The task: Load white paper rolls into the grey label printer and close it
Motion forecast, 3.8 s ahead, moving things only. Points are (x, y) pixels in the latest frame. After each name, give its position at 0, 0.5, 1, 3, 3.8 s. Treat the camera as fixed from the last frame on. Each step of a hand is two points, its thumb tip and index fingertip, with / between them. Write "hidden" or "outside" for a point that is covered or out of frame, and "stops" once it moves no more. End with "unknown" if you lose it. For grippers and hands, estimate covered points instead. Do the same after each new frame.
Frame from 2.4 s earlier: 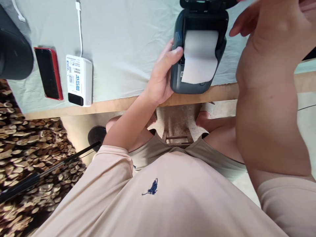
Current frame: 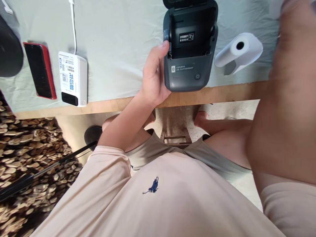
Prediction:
grey label printer: (189, 49) (191, 52) (194, 56) (190, 52) (190, 50)
white paper roll with wide core: (248, 14) (230, 15) (200, 38) (183, 85) (186, 76)
left hand: (167, 40)/(192, 41) (173, 41)/(191, 41) (179, 46)/(185, 40) (175, 49)/(192, 50) (163, 45)/(192, 49)

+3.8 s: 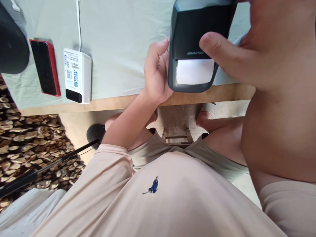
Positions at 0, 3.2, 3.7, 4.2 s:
grey label printer: (197, 45) (200, 48) (200, 48) (196, 52)
white paper roll with wide core: (195, 71) (285, 15) stops
left hand: (170, 40)/(200, 44) (183, 40)/(200, 32) (183, 43)/(193, 38) (185, 45)/(190, 38)

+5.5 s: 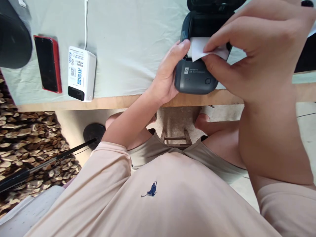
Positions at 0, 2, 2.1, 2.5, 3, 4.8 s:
grey label printer: (201, 54) (208, 55) (207, 56) (206, 55) (207, 53) (203, 47)
small white paper roll: (206, 48) (197, 90) (195, 91) (198, 86) (202, 78) (258, 4)
left hand: (189, 41)/(197, 47) (179, 66)/(199, 26) (179, 66)/(199, 37) (197, 55)/(203, 45) (180, 38)/(207, 28) (187, 34)/(206, 37)

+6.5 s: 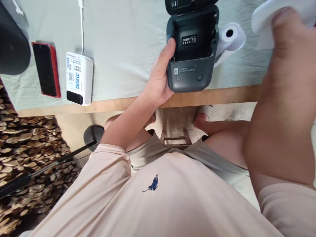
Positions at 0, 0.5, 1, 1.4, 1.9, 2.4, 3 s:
grey label printer: (192, 50) (192, 55) (193, 60) (196, 59) (193, 55) (196, 54) (196, 57)
white paper roll with wide core: hidden (215, 20) (208, 35) (202, 45) (196, 57) (198, 59) (189, 87)
left hand: (172, 39)/(200, 42) (180, 41)/(200, 42) (187, 48)/(199, 42) (185, 44)/(199, 47) (189, 60)/(193, 39) (190, 68)/(190, 40) (185, 56)/(193, 49)

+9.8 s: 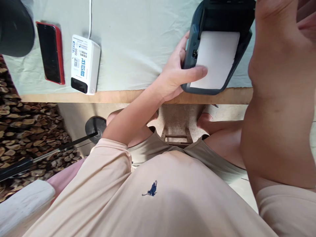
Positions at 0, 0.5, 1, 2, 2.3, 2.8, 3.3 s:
grey label printer: (215, 47) (212, 44) (215, 50) (219, 45) (220, 45) (219, 46) (216, 33)
small white paper roll: (217, 56) (211, 71) (203, 88) (207, 81) (208, 80) (206, 80) (209, 56)
left hand: (204, 69)/(214, 32) (198, 62)/(205, 27) (208, 56)/(220, 42) (208, 53)/(215, 32) (201, 45)/(209, 39) (186, 45)/(180, 62) (184, 28)/(210, 37)

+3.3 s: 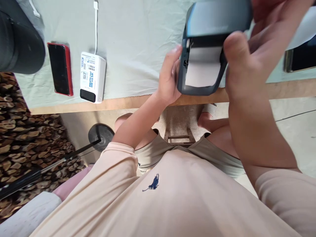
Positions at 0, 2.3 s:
grey label printer: (207, 47) (203, 53)
small white paper roll: (203, 65) (234, 54)
left hand: (181, 44)/(203, 49) (183, 46)/(194, 51)

